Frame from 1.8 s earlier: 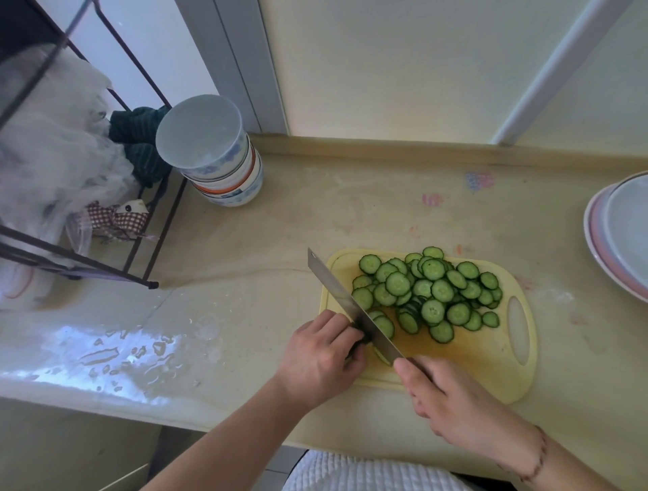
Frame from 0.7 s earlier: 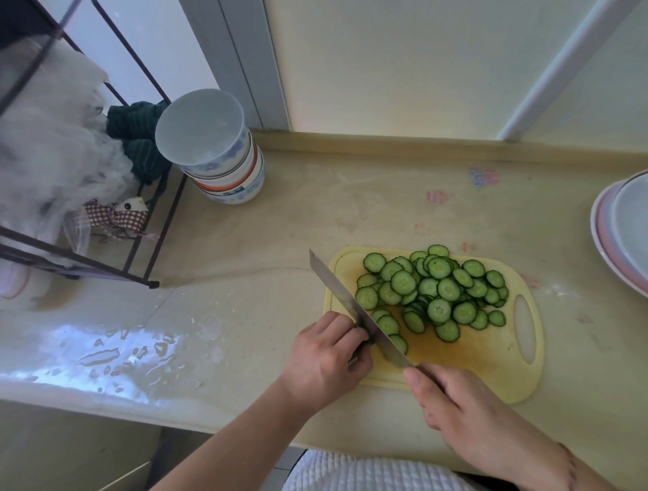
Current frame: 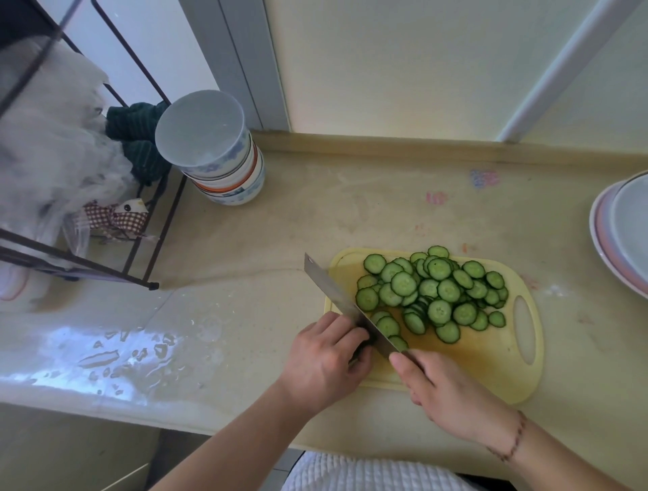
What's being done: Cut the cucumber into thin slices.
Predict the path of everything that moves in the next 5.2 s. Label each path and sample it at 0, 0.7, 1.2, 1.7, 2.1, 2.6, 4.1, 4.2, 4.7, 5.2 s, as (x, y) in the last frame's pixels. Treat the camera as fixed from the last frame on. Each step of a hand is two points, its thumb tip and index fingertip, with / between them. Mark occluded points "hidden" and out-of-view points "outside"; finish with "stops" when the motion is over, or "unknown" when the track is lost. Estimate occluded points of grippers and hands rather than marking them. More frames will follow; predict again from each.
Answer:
steel cleaver with brown handle: (355, 313) (360, 319) (358, 314) (358, 317) (356, 317) (366, 297) (358, 324) (358, 323) (356, 318) (351, 320)
left hand: (364, 339)/(364, 337) (359, 346)/(362, 340) (359, 347)/(362, 339) (355, 344)/(361, 338) (354, 341)/(359, 337) (358, 347)/(364, 341) (355, 343)/(361, 340) stops
right hand: (392, 353)/(414, 387) (401, 371)/(424, 402) (390, 357)/(409, 391) (397, 369)/(421, 401) (394, 368)/(417, 402) (392, 332)/(412, 366) (399, 377)/(421, 408) (397, 375)/(419, 407) (392, 363)/(416, 397) (385, 366)/(411, 400)

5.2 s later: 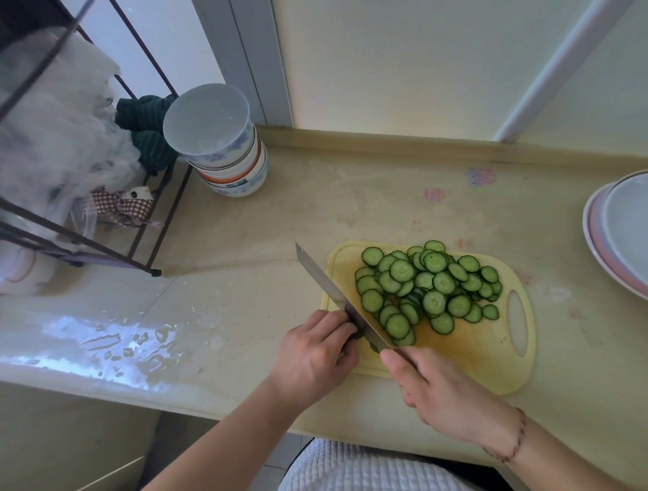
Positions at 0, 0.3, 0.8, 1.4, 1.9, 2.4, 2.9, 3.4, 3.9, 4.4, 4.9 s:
right hand: (379, 349)/(403, 383) (378, 344)/(401, 376) (384, 354)/(405, 384) (378, 347)/(401, 377) (382, 353)/(406, 385) (379, 341)/(402, 372) (377, 351)/(400, 384) (383, 337)/(405, 372) (372, 350)/(391, 383) (383, 343)/(408, 377) (379, 353)/(402, 385)

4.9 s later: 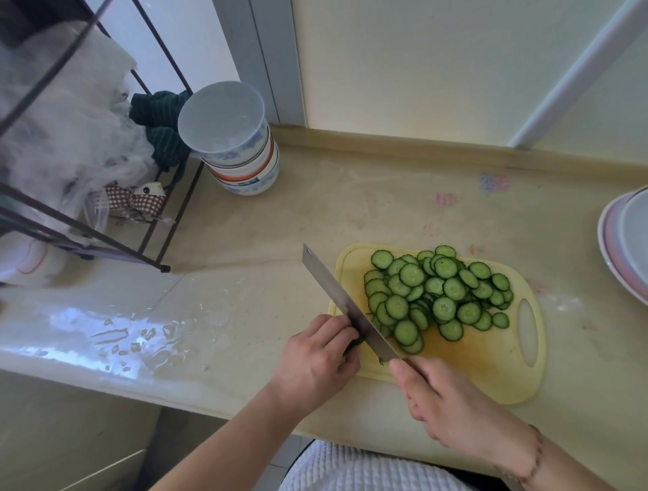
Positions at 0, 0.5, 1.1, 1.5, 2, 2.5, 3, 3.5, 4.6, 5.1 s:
steel cleaver with brown handle: (355, 313) (383, 297) (405, 289) (409, 294) (453, 316) (527, 364) (396, 328) (389, 324) (377, 312) (367, 310)
dark green cucumber: (352, 344) (357, 346) (385, 342) (385, 342) (385, 342) (385, 342) (365, 338) (370, 335) (367, 327) (364, 326)
left hand: (351, 340)/(355, 335) (353, 343)/(358, 333) (426, 329)/(434, 314) (441, 328)/(448, 312) (420, 295)/(425, 282) (373, 279)/(368, 274) (341, 347)/(356, 325) (356, 336)/(368, 326) (358, 330)/(363, 321) (359, 332)/(362, 321)
right hand: (390, 359)/(412, 392) (409, 332)/(425, 367) (440, 344)/(455, 337) (444, 346)/(459, 336) (493, 361)/(500, 343) (582, 418)/(573, 421) (429, 367)/(445, 402) (427, 383)/(447, 418) (414, 364)/(436, 398) (399, 355)/(417, 385)

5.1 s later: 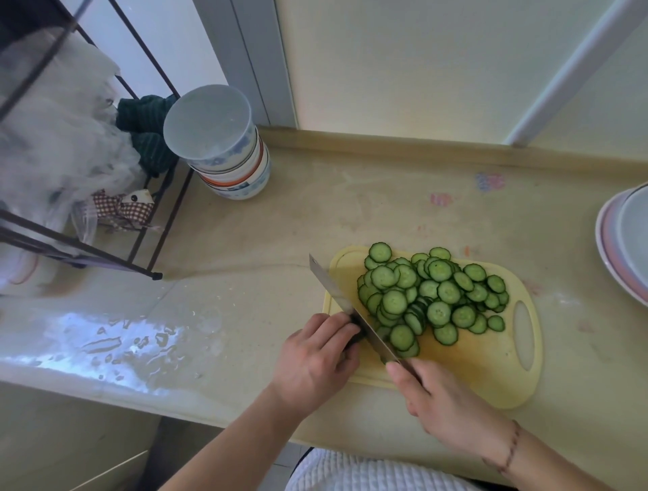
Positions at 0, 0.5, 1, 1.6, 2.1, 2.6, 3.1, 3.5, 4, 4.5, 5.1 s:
dark green cucumber: (352, 336) (353, 334) (351, 334) (348, 335) (349, 338) (349, 341) (348, 341) (348, 343) (347, 343) (341, 345) (338, 345)
right hand: (389, 363)/(409, 393) (398, 371)/(424, 403) (399, 376)/(427, 408) (391, 366)/(414, 398) (382, 364)/(404, 398) (398, 376)/(421, 409) (384, 365)/(406, 396) (394, 371)/(418, 404) (375, 367)/(397, 398) (388, 376)/(412, 408) (373, 360)/(395, 391)

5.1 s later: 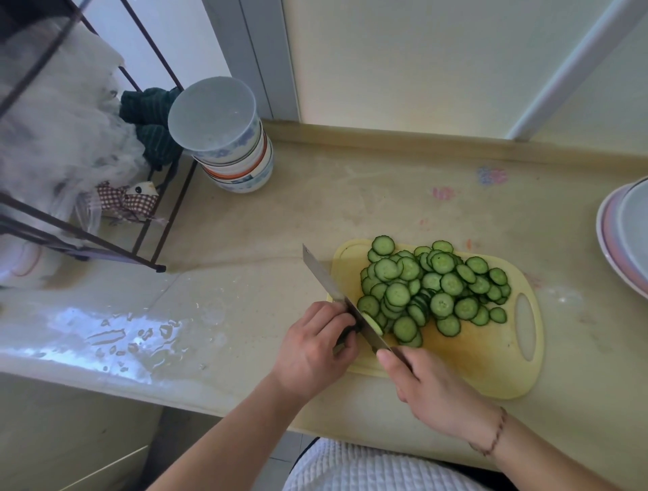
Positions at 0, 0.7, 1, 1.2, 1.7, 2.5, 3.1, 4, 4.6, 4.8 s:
right hand: (378, 349)/(400, 380) (390, 359)/(414, 388) (377, 353)/(401, 383) (380, 351)/(404, 381) (384, 358)/(409, 393) (386, 353)/(410, 386) (375, 340)/(398, 372) (370, 346)/(392, 377) (377, 356)/(399, 389) (364, 349)/(385, 380)

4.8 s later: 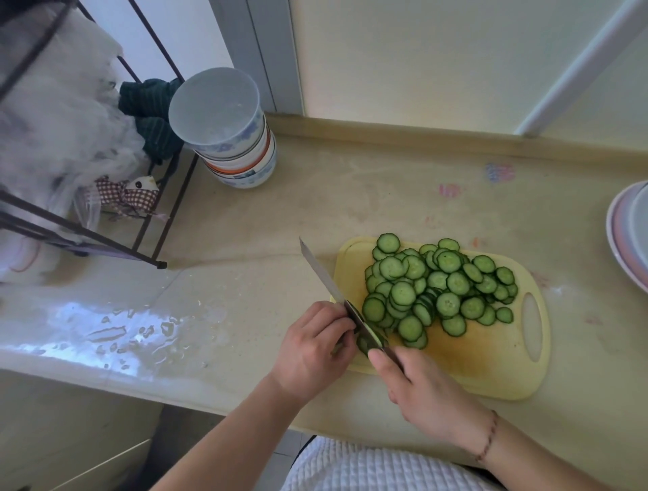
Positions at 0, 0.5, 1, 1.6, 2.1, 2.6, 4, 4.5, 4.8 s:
steel cleaver with brown handle: (346, 304) (351, 292) (380, 287) (419, 297) (528, 351) (567, 336) (439, 344) (434, 331) (414, 336)
dark green cucumber: (343, 336) (346, 335) (329, 335) hidden hidden (297, 353) (331, 325) (337, 328) (335, 333)
left hand: (347, 321)/(350, 324) (351, 330)/(349, 323) (343, 329)/(323, 297) (412, 312)/(419, 290) (393, 289)/(396, 264) (390, 349)/(376, 294) (340, 332)/(329, 305) (348, 340)/(338, 313) (348, 344)/(336, 318)
right hand: (370, 350)/(390, 381) (379, 327)/(398, 361) (419, 343)/(448, 354) (457, 346)/(475, 344) (585, 428)/(605, 399) (623, 454)/outside (515, 360)/(533, 365) (510, 379)/(542, 395) (468, 364)/(508, 385)

